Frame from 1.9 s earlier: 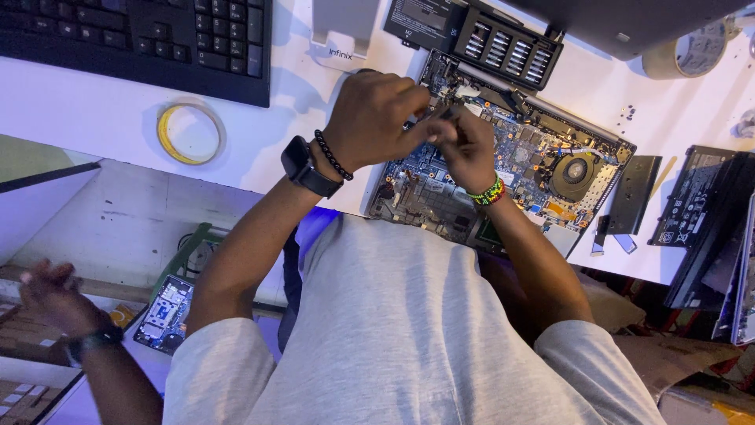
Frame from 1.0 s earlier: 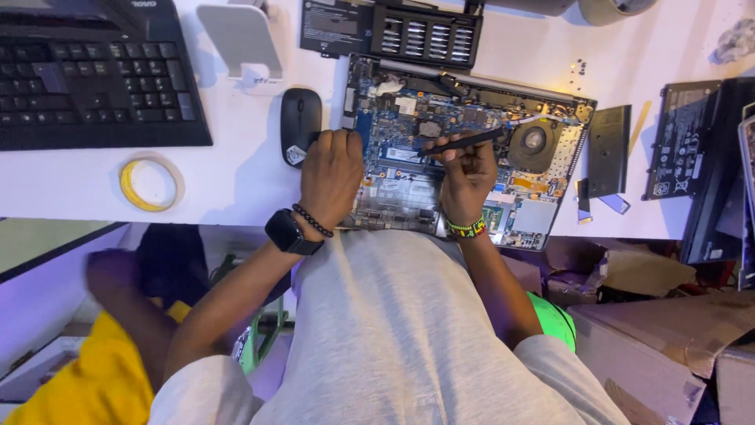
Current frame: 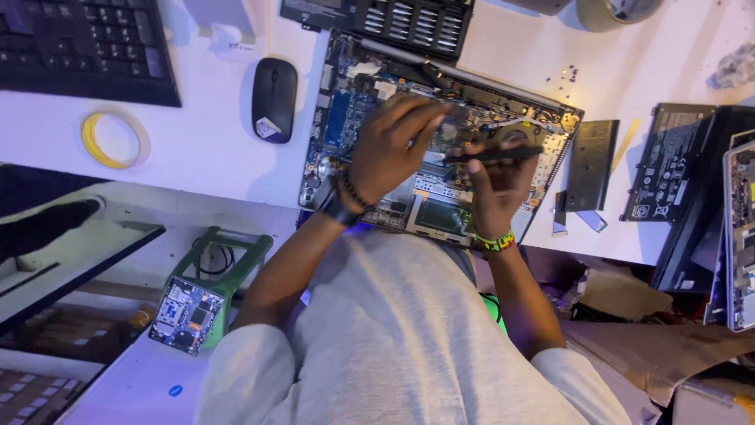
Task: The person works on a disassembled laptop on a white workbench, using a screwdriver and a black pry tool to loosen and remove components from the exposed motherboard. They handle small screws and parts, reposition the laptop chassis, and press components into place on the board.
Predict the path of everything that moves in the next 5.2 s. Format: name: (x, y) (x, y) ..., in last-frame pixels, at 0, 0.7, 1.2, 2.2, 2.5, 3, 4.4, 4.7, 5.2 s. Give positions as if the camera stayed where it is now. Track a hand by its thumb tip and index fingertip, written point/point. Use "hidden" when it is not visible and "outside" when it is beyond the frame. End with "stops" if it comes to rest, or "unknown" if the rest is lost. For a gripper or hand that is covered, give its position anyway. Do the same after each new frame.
black precision screwdriver: (493, 155) (347, 100) hidden hidden hidden hidden hidden hidden hidden
left hand: (436, 118)/(450, 105) (315, 155)/(317, 147) (289, 123)/(302, 108) (327, 121)/(327, 104) (334, 114)/(332, 73) (326, 116)/(333, 82) (538, 83)/(574, 97) (573, 81)/(592, 81) (536, 96)/(563, 65)
right hand: (474, 157)/(501, 143) (329, 103)/(332, 96) (326, 121)/(321, 112) (346, 115)/(326, 102) (344, 107)/(336, 115) (335, 103)/(324, 100) (574, 200)/(586, 194) (596, 242)/(609, 238) (568, 193)/(580, 183)

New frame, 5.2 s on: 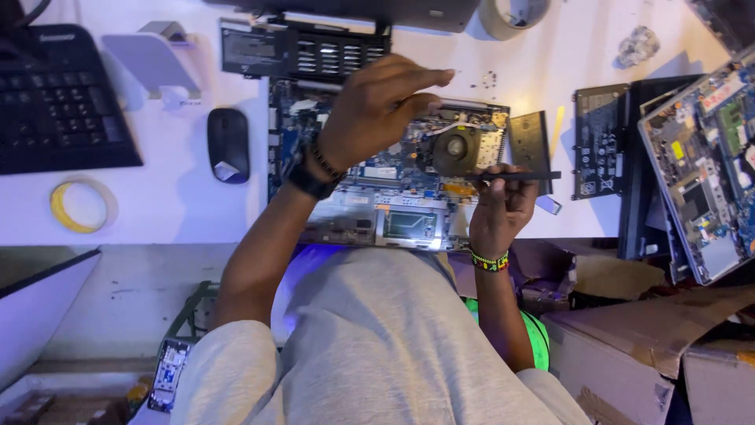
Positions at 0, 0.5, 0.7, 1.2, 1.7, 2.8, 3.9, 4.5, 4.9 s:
left hand: (439, 103)/(452, 74) (274, 182)/(270, 170) (280, 186)/(277, 176) (276, 186)/(276, 185) (278, 188)/(278, 182) (261, 127)/(243, 131) (253, 123)/(248, 113) (274, 119)/(247, 119) (267, 117)/(240, 118)
right hand: (500, 183)/(509, 172) (280, 119)/(284, 112) (269, 117)/(273, 109) (266, 118)/(269, 116) (262, 115)/(268, 115) (288, 128)/(269, 124) (273, 136)/(254, 114) (274, 137)/(261, 111) (270, 145)/(261, 124)

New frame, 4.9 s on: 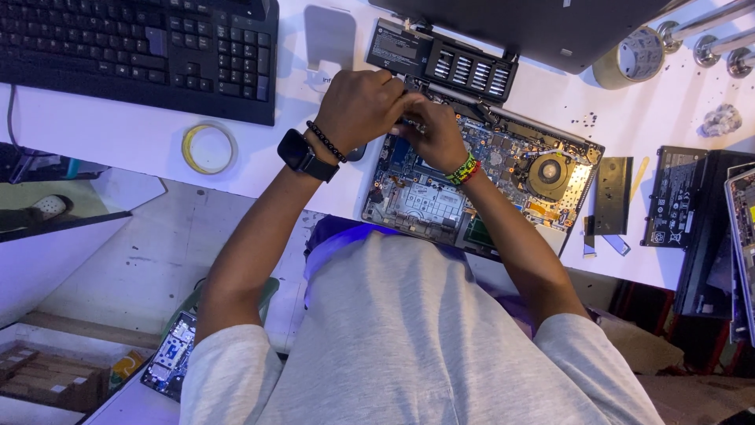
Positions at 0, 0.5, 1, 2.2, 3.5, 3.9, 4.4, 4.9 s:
black precision screwdriver: hidden (456, 100) (649, 209) (442, 63) hidden hidden hidden hidden
left hand: (420, 99)/(393, 96) (418, 123)/(424, 117) (581, 119)/(600, 119) (414, 140)/(416, 118) (413, 94)/(423, 76) (427, 64)/(415, 63) (409, 85)/(439, 75) (407, 82)/(436, 69)
right hand: (395, 129)/(398, 108) (442, 106)/(447, 93) (641, 207)/(653, 205) (422, 72)/(431, 63) (422, 116)/(420, 106) (422, 88)/(420, 69) (423, 91)/(410, 89) (426, 84)/(411, 88)

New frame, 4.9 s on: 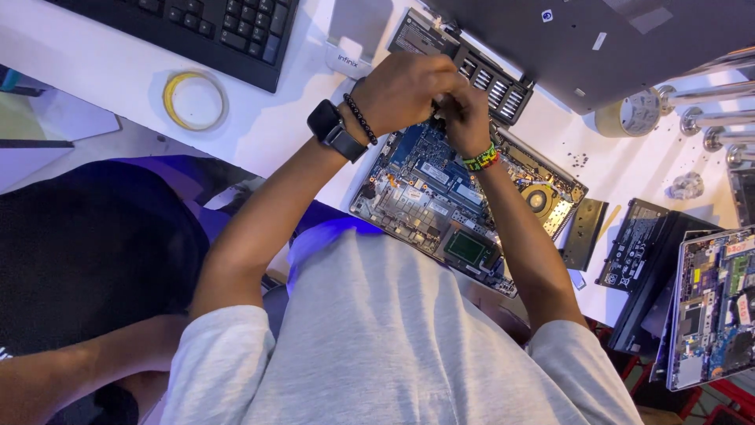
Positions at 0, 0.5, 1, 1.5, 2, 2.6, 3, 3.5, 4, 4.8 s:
black precision screwdriver: hidden (454, 69) (476, 75) (479, 93) (636, 235) (521, 179) (507, 159) (495, 156) (529, 152) (481, 67)
left hand: (431, 89)/(464, 85) (442, 87)/(449, 76) (422, 93)/(418, 88) (435, 107)/(441, 101) (574, 125)/(593, 127) (458, 121)/(453, 107) (430, 121)/(450, 118) (432, 113)/(445, 103) (441, 83)/(442, 77) (430, 130)/(442, 109)
right hand: (446, 94)/(431, 94) (422, 102)/(431, 89) (459, 86)/(460, 76) (467, 101)/(465, 91) (634, 240)/(644, 234) (505, 168)/(519, 171) (492, 149)/(506, 154) (482, 150)/(498, 155) (526, 148)/(534, 152) (471, 67)/(473, 67)

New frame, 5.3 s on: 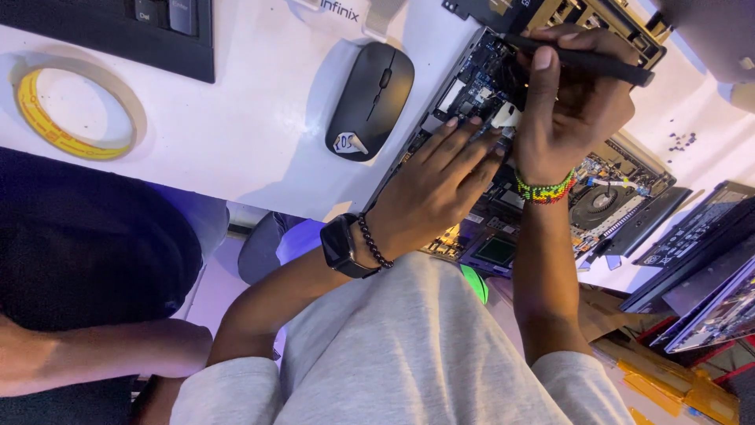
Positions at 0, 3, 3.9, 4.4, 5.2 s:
black precision screwdriver: (578, 59) (560, 58) outside outside (693, 235)
right hand: (550, 50)/(567, 49) (570, 57)/(577, 47) outside outside (677, 233)/(678, 221)

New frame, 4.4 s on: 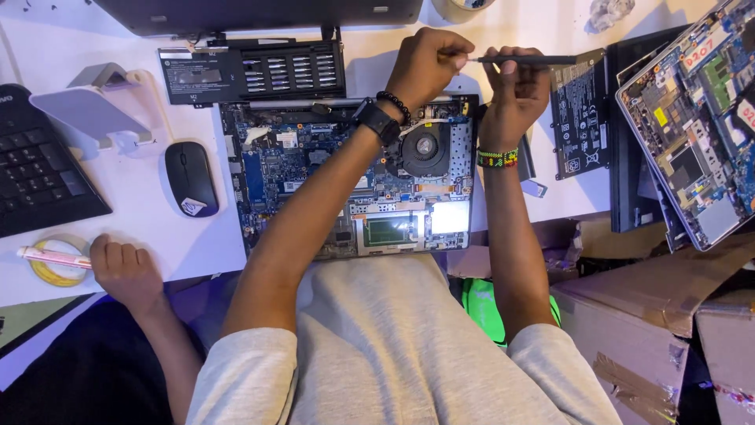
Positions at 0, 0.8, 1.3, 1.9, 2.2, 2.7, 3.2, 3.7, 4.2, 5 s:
black precision screwdriver: (526, 59) (466, 121) (529, 158) (563, 171) (521, 159) (461, 164) (442, 163) (436, 158) (280, 195) (258, 160)
left hand: (464, 61)/(474, 52) (298, 157)/(302, 146) (324, 154)/(335, 145) (435, 77)/(460, 60) (274, 154)/(270, 146) (237, 168)/(236, 172) (230, 162)/(231, 170) (233, 161)/(236, 167) (236, 199)/(228, 193) (231, 225)/(226, 222)
right hand: (507, 65)/(517, 55) (451, 129)/(451, 120) (508, 153)/(510, 149) (546, 171)/(549, 169) (505, 151)/(505, 148) (445, 157)/(449, 156) (425, 158)/(428, 158) (418, 152)/(421, 152) (265, 193)/(255, 186) (239, 175)/(235, 159)

